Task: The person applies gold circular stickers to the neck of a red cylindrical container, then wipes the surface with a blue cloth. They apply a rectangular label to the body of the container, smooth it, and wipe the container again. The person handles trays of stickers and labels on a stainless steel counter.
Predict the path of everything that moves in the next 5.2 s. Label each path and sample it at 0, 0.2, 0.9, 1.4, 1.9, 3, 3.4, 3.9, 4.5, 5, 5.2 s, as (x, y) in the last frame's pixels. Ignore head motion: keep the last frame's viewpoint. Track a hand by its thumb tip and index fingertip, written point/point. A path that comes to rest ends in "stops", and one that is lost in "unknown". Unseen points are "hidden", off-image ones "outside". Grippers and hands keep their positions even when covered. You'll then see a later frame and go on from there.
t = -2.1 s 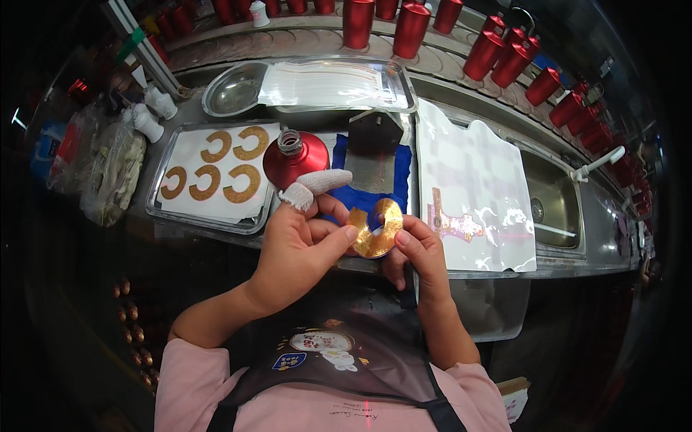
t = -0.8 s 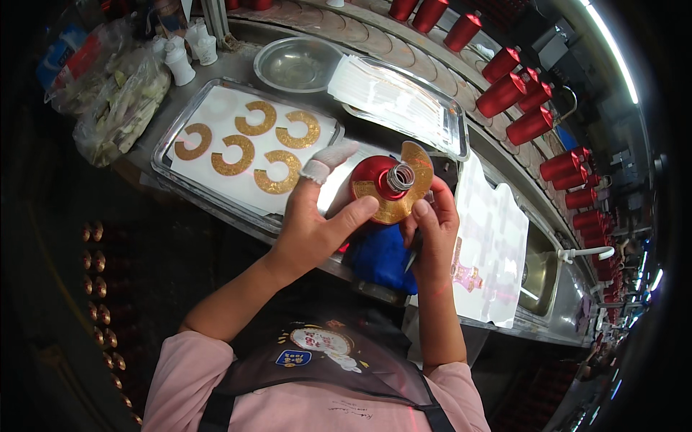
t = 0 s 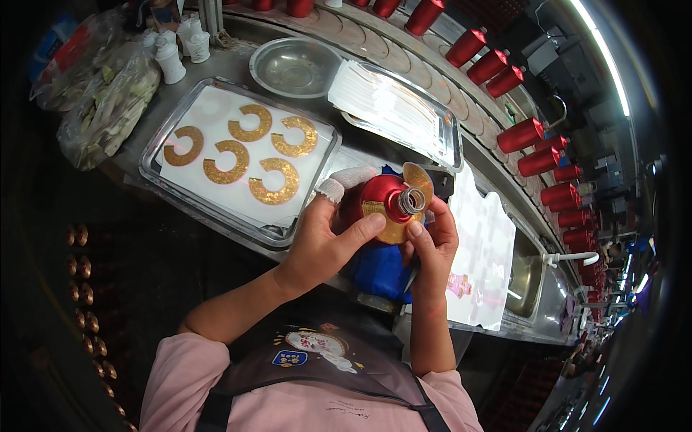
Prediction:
left hand: (376, 221)/(371, 176) (379, 216)/(373, 176) (377, 214)/(368, 170) (382, 221)/(369, 170) (384, 226)/(371, 169) (377, 218)/(369, 170) (397, 233)/(374, 175) (389, 216)/(375, 178) (380, 263)/(353, 191) (366, 223)/(355, 186) (373, 258)/(349, 192)

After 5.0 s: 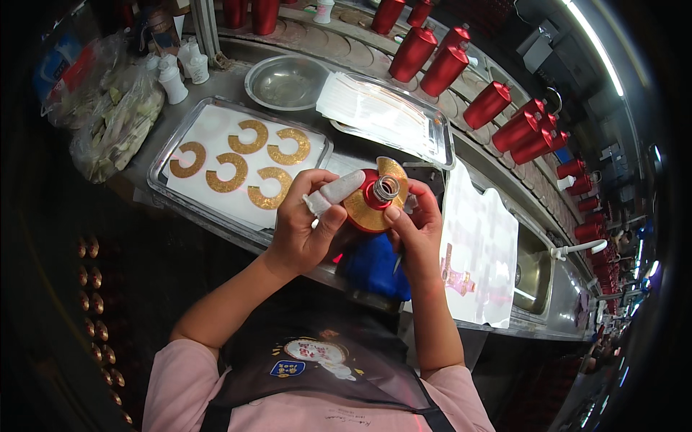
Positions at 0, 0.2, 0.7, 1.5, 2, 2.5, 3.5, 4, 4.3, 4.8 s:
red metallic bottle: (369, 198) (365, 197) (363, 197) (358, 202) (354, 207) (354, 208) (330, 197) (329, 195) (325, 197) (351, 208)
gold C-shaped sticker: (375, 216) (376, 218) (362, 209) (360, 211) (355, 220) (355, 219) (345, 205) (349, 200) (340, 205) (365, 217)
dark blue scraper card: (398, 260) (394, 260) (393, 250) (394, 250) (397, 263) (397, 262) hidden hidden (356, 258) (387, 249)
left hand: (345, 213)/(337, 182) (354, 247)/(330, 187) (377, 250)/(373, 215) (379, 232)/(338, 165) (351, 253)/(345, 151) (358, 248)/(346, 162) (331, 209)/(333, 167) (326, 205)/(335, 161) (322, 203)/(329, 162) (356, 215)/(357, 175)
right hand: (385, 209)/(394, 184) (383, 209)/(392, 184) (386, 193)/(389, 179) (388, 195)/(387, 174) (379, 216)/(380, 182) (381, 211)/(387, 184) (357, 211)/(361, 190) (356, 213)/(364, 191) (363, 205)/(371, 184) (391, 193)/(388, 177)

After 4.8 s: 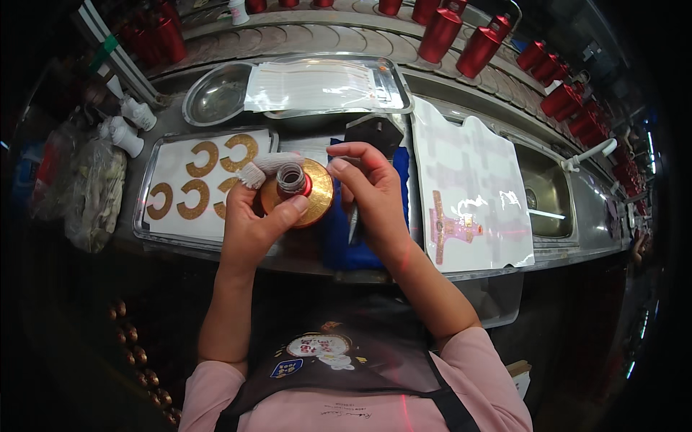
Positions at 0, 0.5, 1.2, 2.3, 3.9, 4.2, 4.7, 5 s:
gold C-shaped sticker: (314, 199) (315, 196) (312, 190) (304, 197) (303, 198) (305, 199) (284, 203) (283, 198)
dark blue scraper card: (353, 222) (355, 246) (352, 246) (370, 184) (313, 235) (315, 231) (326, 211) (323, 216)
left hand: (301, 200)/(293, 160) (303, 205)/(295, 161) (303, 203)/(295, 162) (315, 228)/(283, 153) (320, 218)/(285, 160) (327, 213)/(280, 164) (306, 231)/(286, 160) (311, 231)/(283, 169)
right hand: (333, 164)/(329, 148) (322, 195)/(325, 166) (318, 193)/(320, 171) (367, 159)/(363, 155) (327, 225)/(308, 213) (323, 225)/(306, 209) (316, 216)/(311, 203) (309, 223)/(306, 208)

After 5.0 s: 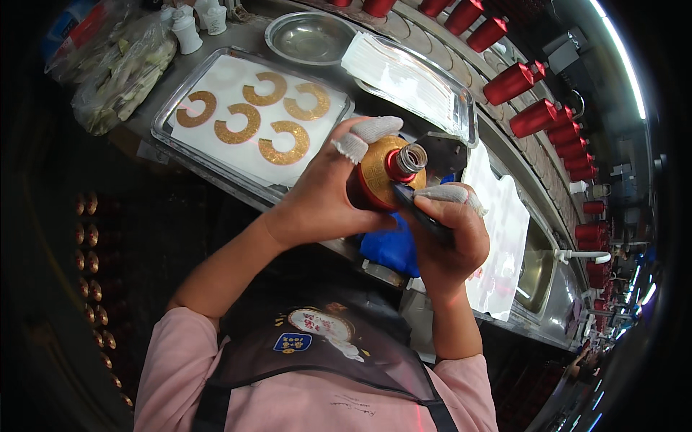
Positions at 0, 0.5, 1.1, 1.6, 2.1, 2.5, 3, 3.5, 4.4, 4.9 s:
red metallic bottle: (385, 176) (392, 181) (382, 180) (380, 179) (376, 179) (374, 178) (359, 179) (370, 183) (365, 179) (371, 174)
gold C-shaped sticker: (379, 175) (388, 184) (377, 181) (373, 183) (374, 186) (370, 190) (355, 192) (368, 195) (361, 191) (377, 182)
dark blue scraper card: (422, 214) (417, 215) (412, 218) (409, 218) (402, 239) (415, 228) (421, 145) (434, 170) (404, 103) (420, 208)
left hand: (388, 217)/(397, 150) (399, 210)/(399, 143) (402, 223)/(395, 144) (395, 209)/(377, 142) (393, 217)/(370, 149) (390, 216)/(371, 149) (366, 231)/(371, 145) (375, 227)/(377, 151) (365, 227)/(371, 138) (376, 216)/(374, 165)
right hand: (399, 212)/(416, 201) (397, 211)/(412, 200) (393, 217)/(408, 207) (397, 221)/(408, 209) (383, 243)/(384, 232) (398, 222)/(414, 210) (414, 143)/(422, 136) (416, 159)/(424, 151) (382, 116)/(392, 107) (405, 210)/(411, 201)

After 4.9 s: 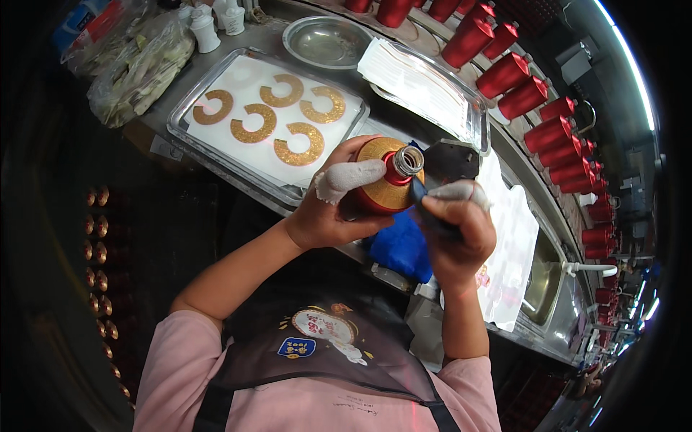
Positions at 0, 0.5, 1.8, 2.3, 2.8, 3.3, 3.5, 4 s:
red metallic bottle: (382, 179) (396, 187) (410, 178) (466, 170) (476, 224) (471, 214) (470, 209) (477, 243)
gold C-shaped sticker: (387, 188) (396, 183) (367, 181) (391, 129) (446, 165) (445, 161) (449, 163) (444, 170)
dark blue scraper card: (430, 211) (404, 233) (403, 212) (453, 244) (446, 287) (454, 279) (456, 277) (463, 270)
left hand: (386, 221)/(386, 168) (401, 217)/(369, 160) (384, 218)/(370, 150) (410, 192)/(393, 101) (467, 209)/(438, 167) (446, 222)/(414, 158) (442, 210)/(417, 141) (373, 47)/(358, 26)
right hand: (415, 214)/(422, 203) (391, 234)/(396, 224) (405, 228)/(406, 213) (442, 246)/(454, 224) (415, 287)/(448, 238) (405, 277)/(447, 232) (407, 277)/(451, 230) (444, 261)/(466, 230)

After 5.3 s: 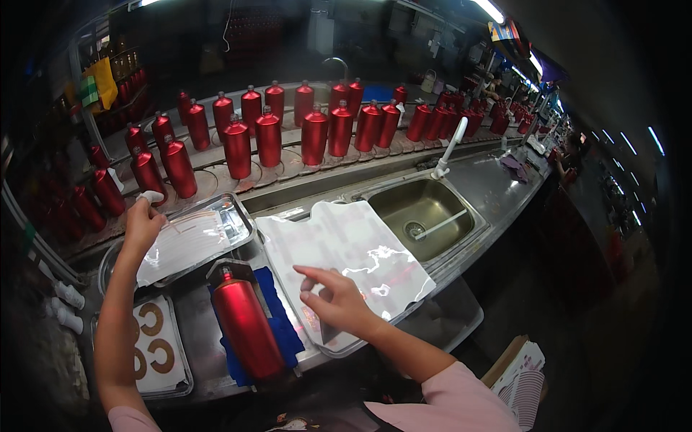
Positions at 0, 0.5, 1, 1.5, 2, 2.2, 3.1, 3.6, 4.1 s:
dark blue scraper card: (328, 327) (373, 332) (344, 410) (340, 403) (358, 398) (363, 403) (369, 389) (367, 382) (364, 376)
thin gold strip label: hidden (295, 300) (280, 395) (274, 383) (284, 381) (293, 383) (300, 372) (296, 369) (294, 366)
left hand: (159, 218)/(159, 198) (267, 296)/(260, 254) (254, 401)/(231, 383) (239, 391)/(206, 362) (253, 386)/(211, 342) (268, 384)/(219, 342) (270, 378)/(221, 338) (261, 373)/(220, 335) (263, 371)/(219, 334)
right hand: (303, 298)/(294, 265) (317, 315)/(313, 313) (302, 388)/(309, 388) (294, 377)/(302, 380) (313, 372)/(321, 373) (319, 378)/(327, 379) (328, 361)/(337, 363) (327, 352)/(337, 357) (326, 352)/(333, 355)

